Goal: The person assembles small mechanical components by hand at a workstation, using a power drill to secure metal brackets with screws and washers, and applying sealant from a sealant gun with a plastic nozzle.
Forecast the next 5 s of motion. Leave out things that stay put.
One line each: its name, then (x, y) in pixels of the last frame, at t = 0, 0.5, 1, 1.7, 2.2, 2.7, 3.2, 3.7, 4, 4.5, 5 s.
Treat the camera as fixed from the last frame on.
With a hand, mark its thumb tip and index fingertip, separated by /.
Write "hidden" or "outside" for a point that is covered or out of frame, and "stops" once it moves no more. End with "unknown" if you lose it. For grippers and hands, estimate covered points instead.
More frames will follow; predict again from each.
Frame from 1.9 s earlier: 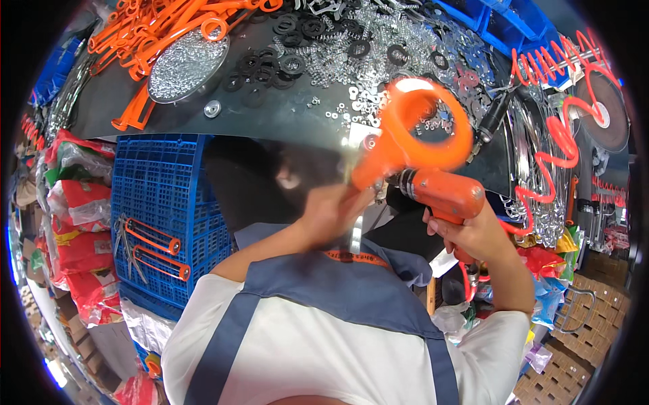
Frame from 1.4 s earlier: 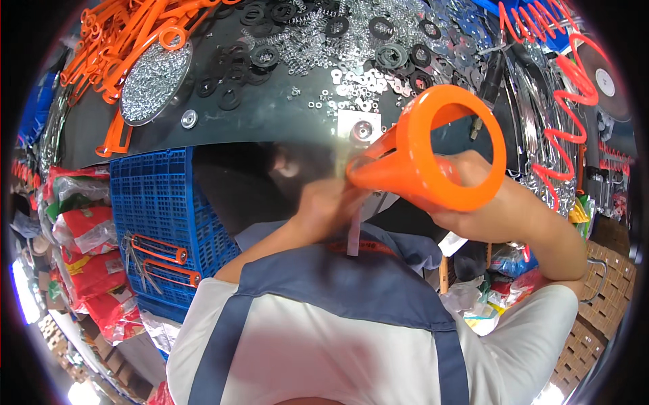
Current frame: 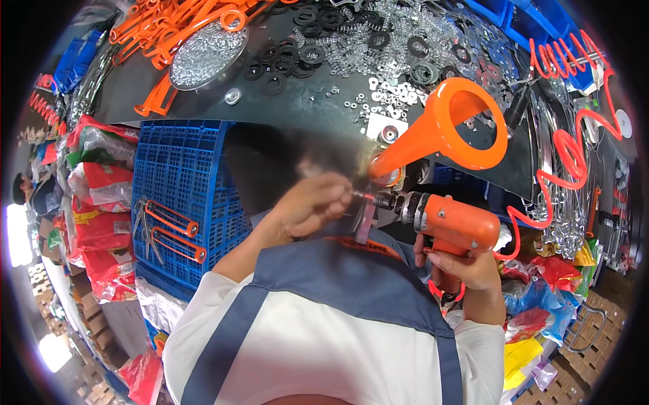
orange pneumatic drill: (454, 223) (447, 229) (465, 218) (435, 187) (440, 176) (443, 199) (438, 218) (438, 242) (437, 238) (432, 235) (433, 235)
orange caulking gun with grey handle: (414, 145) (414, 145) (414, 145) (419, 156) (418, 149) (423, 192) (430, 194) (417, 188) (422, 191) (418, 194) (420, 202)
left hand: (337, 186)/(346, 184) (340, 185)/(337, 193) (358, 188)/(351, 184) (390, 191)/(387, 156) (392, 188)/(388, 155) (381, 196)/(389, 162) (382, 199)/(388, 157) (387, 197)/(388, 161) (381, 195)/(390, 155) (387, 195)/(388, 160) (380, 194)/(388, 159)
right hand: (430, 256)/(427, 219) (421, 260)/(418, 226) (444, 248)/(441, 210) (436, 208)/(433, 185) (442, 209)/(425, 184) (444, 240)/(431, 202) (448, 244)/(437, 219) (459, 260)/(451, 224) (452, 266)/(448, 230) (451, 250)/(445, 225) (454, 251)/(448, 226)

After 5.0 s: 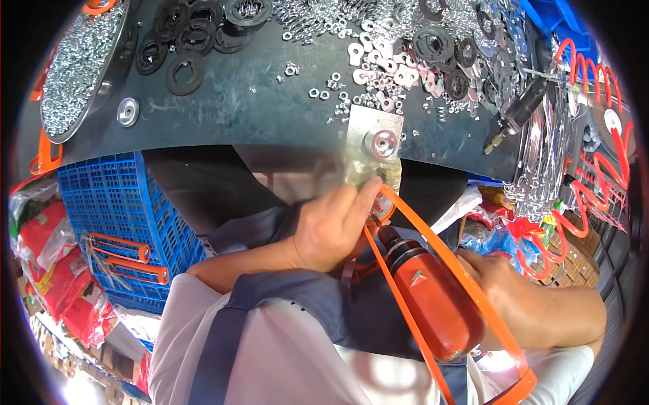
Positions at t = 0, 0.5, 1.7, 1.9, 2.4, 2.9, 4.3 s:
orange pneumatic drill: (436, 302) (437, 299) (489, 278) (483, 264) (425, 269) (488, 262) (469, 249)
orange caulking gun with grey handle: (431, 281) (433, 284) (414, 218) (398, 206) (348, 225) (371, 225) (405, 204)
left hand: (363, 212)/(377, 176) (365, 213)/(379, 176) (369, 208)/(383, 174) (348, 218)/(342, 166) (340, 215)/(338, 181) (311, 188)/(314, 178) (360, 204)/(358, 199)
right hand: (456, 322)/(454, 296) (449, 324)/(448, 295) (458, 311)/(449, 244) (457, 295)/(457, 251) (411, 271)/(417, 249) (450, 280)/(463, 245) (437, 274)/(433, 245)

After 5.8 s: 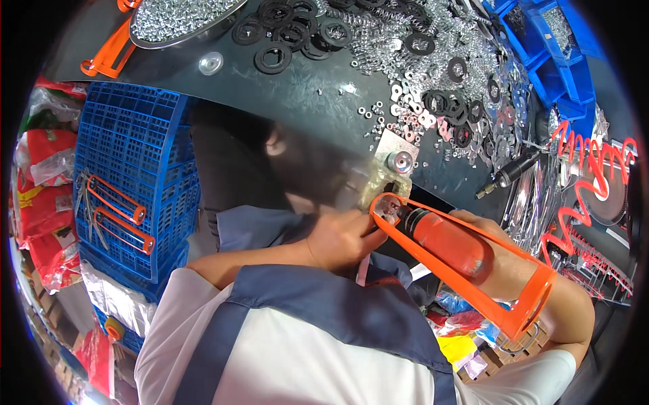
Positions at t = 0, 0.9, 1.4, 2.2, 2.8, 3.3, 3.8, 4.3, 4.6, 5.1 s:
orange pneumatic drill: (451, 245) (469, 266) (475, 266) (458, 306) (444, 314) (439, 323) (457, 287) (459, 283) (513, 285) (499, 194)
orange caulking gun with grey handle: (446, 258) (389, 246) (409, 192) (433, 222) (433, 222) (433, 222) (432, 222) (436, 220) (445, 246) (445, 246)
left hand: (373, 232)/(387, 224) (364, 229)/(367, 221) (351, 211)/(360, 198) (309, 204)/(315, 208) (333, 218)/(340, 223) (339, 228)/(347, 225) (363, 227)/(373, 186) (377, 208)/(386, 174) (333, 186)/(323, 145) unknown
right hand: (437, 251)/(423, 210) (438, 276)/(434, 259) (437, 264)/(435, 254) (412, 306)/(409, 294) (403, 302)/(400, 295) (401, 309)/(399, 299) (427, 285)/(425, 262) (441, 275)/(439, 260) (487, 279)/(487, 259) (498, 198)/(504, 187)

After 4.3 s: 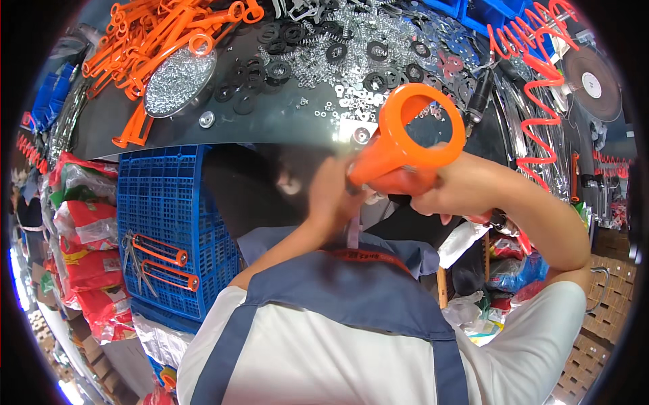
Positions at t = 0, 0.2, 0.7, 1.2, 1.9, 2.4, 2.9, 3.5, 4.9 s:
orange pneumatic drill: (406, 180) (499, 179) (486, 134) (496, 143) stops
orange caulking gun with grey handle: (383, 154) (375, 156) (375, 156) (285, 128) (216, 146) (368, 121) (388, 112) (348, 143) (380, 112)
left hand: (369, 189)/(361, 155) (318, 178)/(299, 151) (138, 74)/(137, 67) (291, 175)/(344, 150) (259, 144)/(278, 128) (370, 147)/(366, 143) (374, 147)/(372, 135) (362, 156)/(360, 135) (378, 139)/(373, 134)
right hand: (424, 207)/(421, 197) (492, 203)/(482, 184) (494, 143)/(495, 130) (346, 211)/(351, 196) (363, 142)/(369, 134) (409, 122)/(409, 109) (400, 126)/(406, 112) (456, 95)/(461, 87) outside

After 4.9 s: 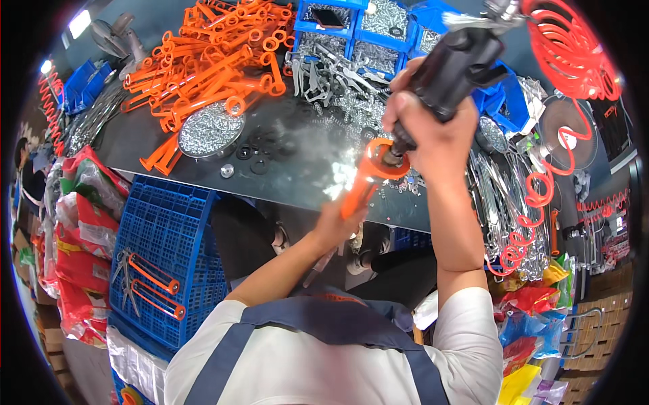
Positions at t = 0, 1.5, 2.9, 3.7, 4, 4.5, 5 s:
orange caulking gun with grey handle: (365, 182) (175, 206) (153, 278) stops
black pneumatic screwdriver: (446, 81) (458, 168) stops
grey metal trigger handle: hidden hidden (306, 250) (320, 236) (331, 240) (320, 239) (302, 229)
left hand: (365, 207)/(361, 203) (183, 195)/(192, 188) (263, 262)/(309, 241) (316, 231)/(320, 209) (333, 229)/(331, 209) (327, 222)/(324, 209) (303, 209)/(302, 203)
right hand: (408, 89)/(417, 64) (270, 244)/(265, 222) (353, 256)/(349, 248) (377, 207)/(380, 198) (345, 223)/(347, 215) (339, 224)/(341, 217) (371, 209)/(372, 196)

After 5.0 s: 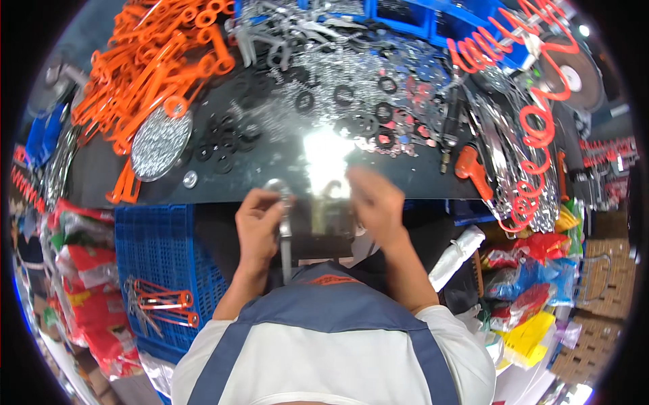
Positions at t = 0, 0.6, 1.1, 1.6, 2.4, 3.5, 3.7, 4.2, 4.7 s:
grey metal trigger handle: (285, 228) (292, 234) (307, 234) (303, 239) (277, 232) (249, 221) (236, 219) (237, 209) (328, 223)
steel plunger rod: hidden hidden hidden hidden (500, 164) (360, 163) (310, 210) (331, 224) (370, 264)
small metal plate: hidden (405, 130) (345, 208) (309, 212) hidden hidden hidden hidden hidden
left hand: (282, 205)/(279, 198) (287, 211)/(286, 203) (308, 205)/(306, 192) (303, 207)/(302, 199) (276, 216)/(274, 180) (250, 201)/(234, 176) (237, 196)/(226, 181) (271, 213)/(254, 179) (289, 258)/(293, 229)
right hand: (362, 187)/(360, 172) (403, 136)/(411, 135) (351, 219)/(352, 208) (323, 229)/(314, 216) (494, 176)/(496, 177) (369, 226)/(368, 200) (365, 248)/(355, 229) (376, 247)/(366, 229) (352, 224)/(351, 220)

